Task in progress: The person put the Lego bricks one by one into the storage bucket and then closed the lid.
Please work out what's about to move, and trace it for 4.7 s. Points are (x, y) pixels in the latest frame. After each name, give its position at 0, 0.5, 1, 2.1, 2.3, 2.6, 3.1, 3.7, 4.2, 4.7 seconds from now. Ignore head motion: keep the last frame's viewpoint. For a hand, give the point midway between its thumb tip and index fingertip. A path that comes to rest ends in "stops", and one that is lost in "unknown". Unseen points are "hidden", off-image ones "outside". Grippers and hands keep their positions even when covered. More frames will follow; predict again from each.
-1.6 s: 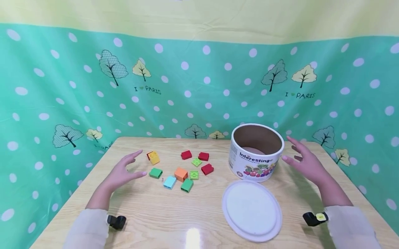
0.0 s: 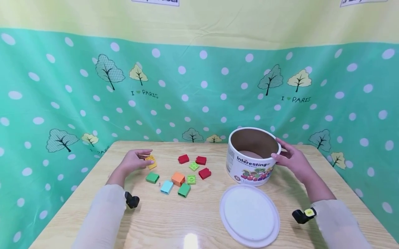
yellow Lego brick: (151, 162) (152, 161) (156, 159) (174, 145) (178, 143) (182, 139) (193, 135) (207, 131) (220, 128) (230, 128)
left hand: (149, 157) (151, 159) (153, 158) (173, 145) (176, 142) (181, 138) (191, 133) (205, 130) (219, 127) (229, 127)

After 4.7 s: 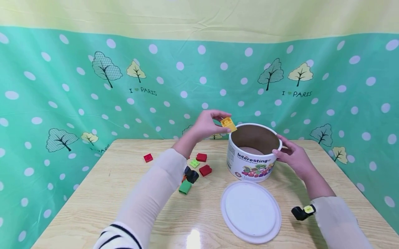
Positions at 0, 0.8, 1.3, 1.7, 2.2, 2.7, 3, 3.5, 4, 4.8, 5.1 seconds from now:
yellow Lego brick: (229, 125) (240, 126) (244, 128) (246, 148) stops
left hand: (229, 124) (241, 124) (244, 125) (245, 124) (239, 126) (232, 132) (226, 135) (213, 141) (199, 148) (174, 154) (168, 157)

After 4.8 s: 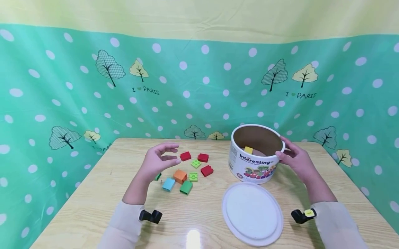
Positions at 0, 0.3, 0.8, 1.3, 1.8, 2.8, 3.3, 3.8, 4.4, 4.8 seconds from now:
green Lego brick: (158, 176) (158, 176) (158, 176) (158, 176) (158, 176) (155, 174) (155, 172) (160, 171) (171, 161) (186, 159)
left hand: (176, 154) (171, 157) (161, 160) (149, 164) (147, 168) (150, 176) (149, 174) (153, 173) (165, 164) (181, 161)

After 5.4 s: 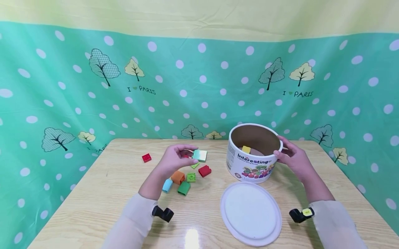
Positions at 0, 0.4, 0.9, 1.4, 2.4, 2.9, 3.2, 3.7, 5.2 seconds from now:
green Lego brick: (200, 156) (209, 152) (216, 146) (226, 142) (243, 134) (245, 129) (246, 131) hidden hidden
left hand: (195, 156) (204, 153) (213, 146) (223, 142) (240, 133) (242, 128) (244, 129) (238, 130) (208, 146)

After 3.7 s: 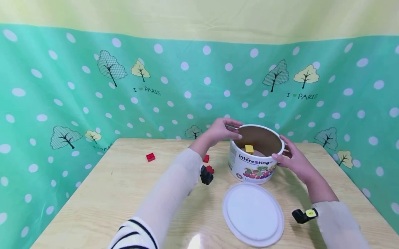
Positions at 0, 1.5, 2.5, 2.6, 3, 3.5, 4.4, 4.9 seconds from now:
left hand: (241, 131) (211, 146) (187, 154) (184, 154) (168, 155) (147, 156) (147, 157) (148, 159)

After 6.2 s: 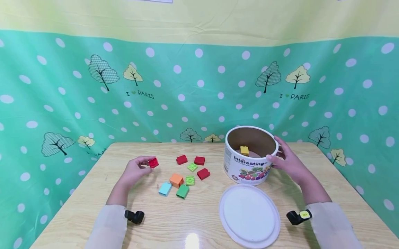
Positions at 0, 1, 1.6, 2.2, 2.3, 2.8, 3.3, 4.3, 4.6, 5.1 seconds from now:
flat red Lego brick: (153, 163) (166, 162) (176, 160) (188, 158) (190, 157) (204, 152) (218, 144) (240, 137) hidden hidden
left hand: (150, 164) (164, 164) (174, 162) (186, 160) (189, 159) (202, 154) (217, 146) (239, 137) (242, 132) (235, 138)

